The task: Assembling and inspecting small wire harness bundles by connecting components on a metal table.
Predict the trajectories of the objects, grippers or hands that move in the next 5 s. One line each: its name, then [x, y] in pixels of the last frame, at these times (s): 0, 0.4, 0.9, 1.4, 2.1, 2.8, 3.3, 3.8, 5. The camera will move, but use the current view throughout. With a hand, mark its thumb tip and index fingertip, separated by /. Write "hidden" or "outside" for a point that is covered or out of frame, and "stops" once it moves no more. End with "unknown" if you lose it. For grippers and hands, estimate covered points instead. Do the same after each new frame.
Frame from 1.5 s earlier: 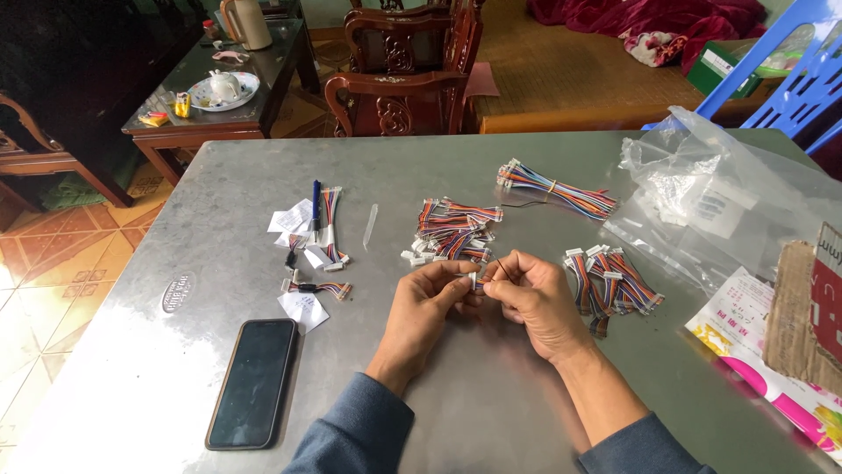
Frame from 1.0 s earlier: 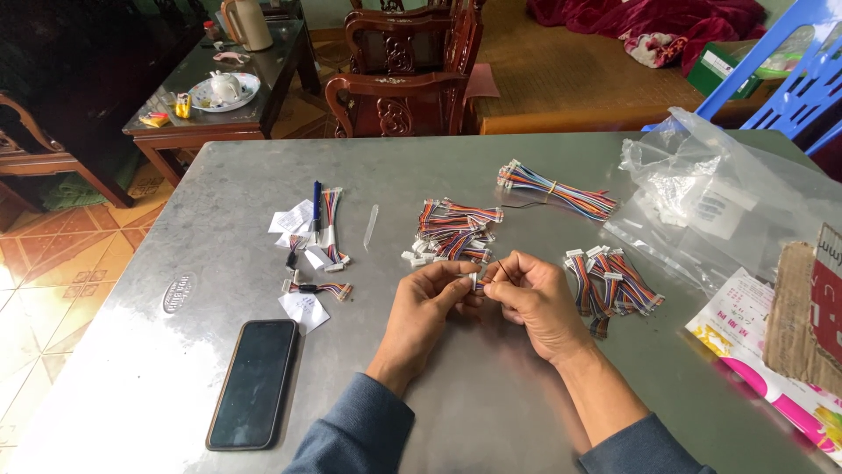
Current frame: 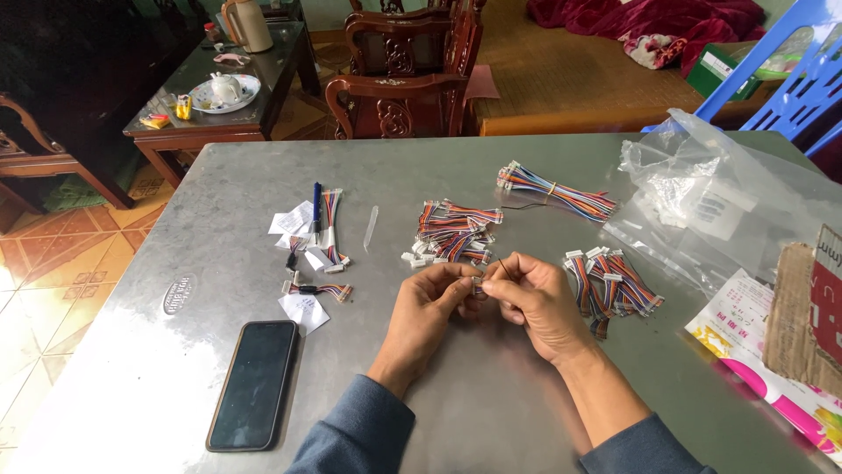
multicolored wire harness with white connectors: [485, 280] [480, 283] [478, 285] [482, 286] [482, 288] [480, 287] [539, 269] [542, 299] [542, 299]
multicolored wire harness with white connectors: hidden hidden hidden hidden hidden hidden [456, 252] [470, 250] [474, 275]
left hand: [471, 279]/[480, 277] [469, 281]/[480, 275] [470, 281]/[482, 273] [470, 283]/[481, 273] [470, 284]/[481, 279] [471, 285]/[482, 279] [429, 288]/[423, 244] [424, 292]/[429, 261] [455, 295]/[458, 290]
right hand: [481, 285]/[492, 285] [486, 290]/[497, 290] [484, 291]/[490, 287] [490, 275]/[498, 272] [489, 292]/[498, 293] [484, 291]/[492, 289] [528, 269]/[534, 268] [476, 301]/[454, 264] [488, 282]/[476, 260]

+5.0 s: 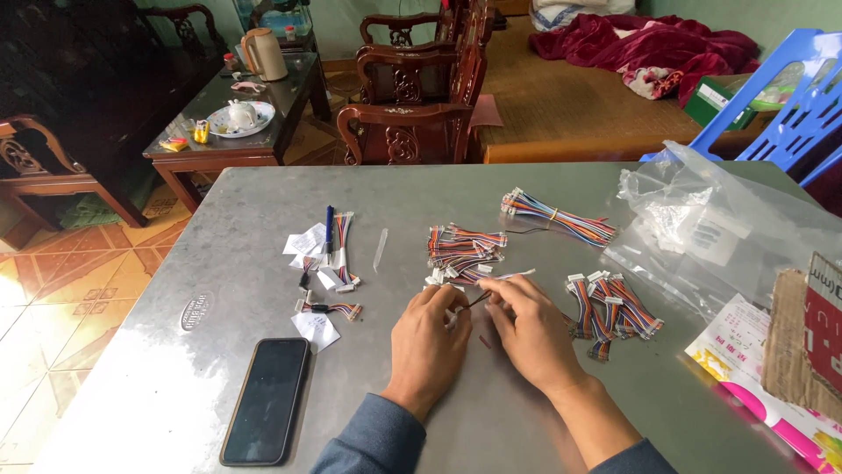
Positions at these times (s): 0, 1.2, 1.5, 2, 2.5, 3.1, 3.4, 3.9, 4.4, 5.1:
multicolored wire harness with white connectors: [479, 298] [495, 287] [504, 282] [472, 264] [458, 253] [465, 263] [477, 263] [481, 263] [501, 285] [504, 284]
left hand: [460, 317]/[464, 312] [464, 317]/[469, 324] [483, 318]/[482, 323] [459, 289]/[457, 294] [447, 280]/[445, 289] [450, 290]/[454, 297] [464, 292]/[466, 296] [470, 294]/[474, 301] [465, 310]/[469, 306] [449, 295]/[455, 287]
right hand: [492, 304]/[481, 283] [484, 294]/[487, 309] [490, 290]/[499, 308] [663, 289]/[663, 296] [692, 318]/[687, 312] [477, 311]/[476, 297] [474, 283]/[479, 287] [469, 288]/[476, 287] [491, 278]/[491, 280] [479, 298]/[483, 295]

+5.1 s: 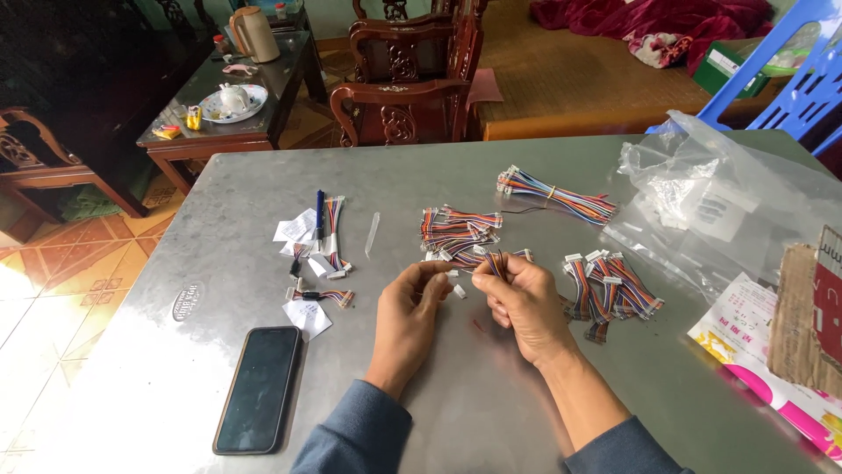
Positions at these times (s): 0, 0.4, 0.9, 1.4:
multicolored wire harness with white connectors: [497, 265] [477, 275] stops
right hand: [471, 279]/[476, 276] [458, 288]/[463, 284] stops

